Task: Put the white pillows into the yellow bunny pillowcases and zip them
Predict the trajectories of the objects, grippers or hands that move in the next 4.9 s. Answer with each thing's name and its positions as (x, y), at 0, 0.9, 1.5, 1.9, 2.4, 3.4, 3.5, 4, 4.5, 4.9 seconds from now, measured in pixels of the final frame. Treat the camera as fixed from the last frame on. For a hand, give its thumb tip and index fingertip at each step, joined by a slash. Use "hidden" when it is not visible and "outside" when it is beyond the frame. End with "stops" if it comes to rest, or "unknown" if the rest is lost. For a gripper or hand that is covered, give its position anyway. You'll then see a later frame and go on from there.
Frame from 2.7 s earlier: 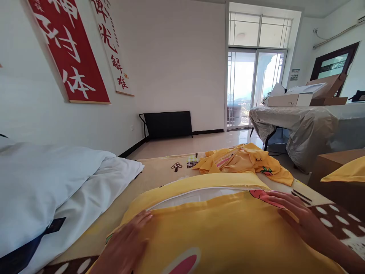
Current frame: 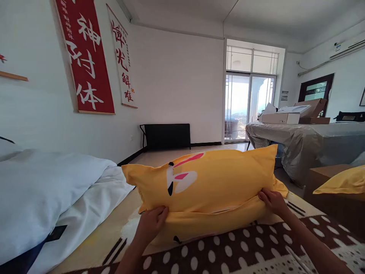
pillow in yellow bunny pillowcase: (210, 192) (211, 191) (214, 186) stops
left hand: (167, 209)/(165, 219) (159, 217)/(161, 226) (159, 223)/(161, 225) (157, 222)/(159, 224) (157, 220)/(160, 222) (158, 228)/(160, 233) (158, 228)/(160, 233) (157, 228)/(161, 231) (159, 227)/(161, 231) (160, 227)/(163, 231)
right hand: (260, 194)/(262, 201) (166, 231)/(162, 230) (169, 229)/(166, 236) (170, 227)/(165, 234) (165, 231)/(163, 232) (165, 232)/(165, 233) (165, 232)/(166, 233) (164, 228)/(166, 233) (164, 230)/(165, 235) (166, 227)/(168, 234)

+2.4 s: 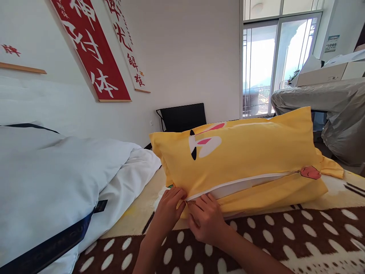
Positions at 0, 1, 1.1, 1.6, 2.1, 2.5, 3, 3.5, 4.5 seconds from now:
left hand: (182, 200)/(185, 202) (184, 209)/(186, 214) (184, 209)/(186, 214) (183, 209)/(187, 213) stops

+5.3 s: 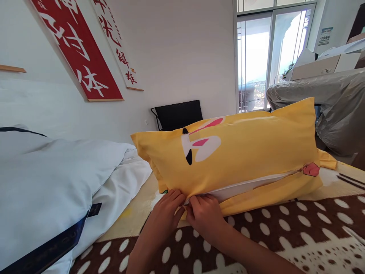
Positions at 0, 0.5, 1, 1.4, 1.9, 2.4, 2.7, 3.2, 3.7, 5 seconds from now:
left hand: (183, 205)/(184, 211) (183, 203)/(185, 209) (182, 206)/(187, 207) (198, 205)/(203, 205) (201, 204)/(205, 206) (204, 204)/(204, 211) (202, 203)/(201, 210) stops
right hand: (194, 206)/(192, 209) (196, 205)/(195, 208) (208, 205)/(206, 210) (211, 209)/(208, 211) (213, 206)/(211, 208) (222, 200)/(221, 207) (215, 199)/(215, 203) (216, 199)/(215, 205) (219, 197)/(221, 204) (233, 190)/(233, 195)

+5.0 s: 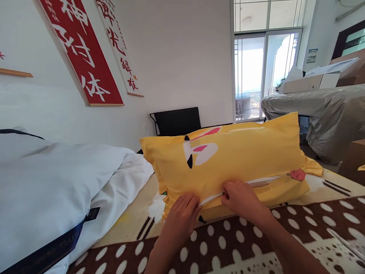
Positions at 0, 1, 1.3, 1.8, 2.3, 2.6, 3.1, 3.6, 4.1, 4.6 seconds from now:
pillow in yellow bunny pillowcase: (228, 169) (230, 170) (225, 170) (220, 167) (219, 169) stops
left hand: (198, 206)/(199, 209) (248, 189)/(252, 188) (257, 183)/(261, 181) (256, 180)/(257, 182) (256, 180)/(257, 183) stops
right hand: (228, 194)/(229, 198) (260, 189)/(256, 190) (264, 186)/(262, 187) (275, 178)/(274, 181) (282, 174)/(282, 178) (286, 174)/(286, 178) (294, 172)/(296, 175) (296, 172)/(301, 175) (297, 169)/(301, 174) (299, 172)/(301, 175)

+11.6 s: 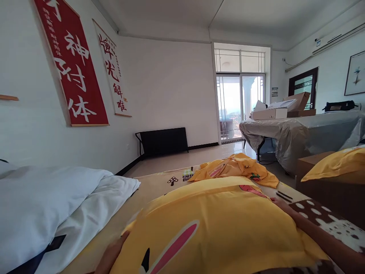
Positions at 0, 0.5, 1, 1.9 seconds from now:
pillow in yellow bunny pillowcase: hidden (208, 218) (210, 233) (201, 237)

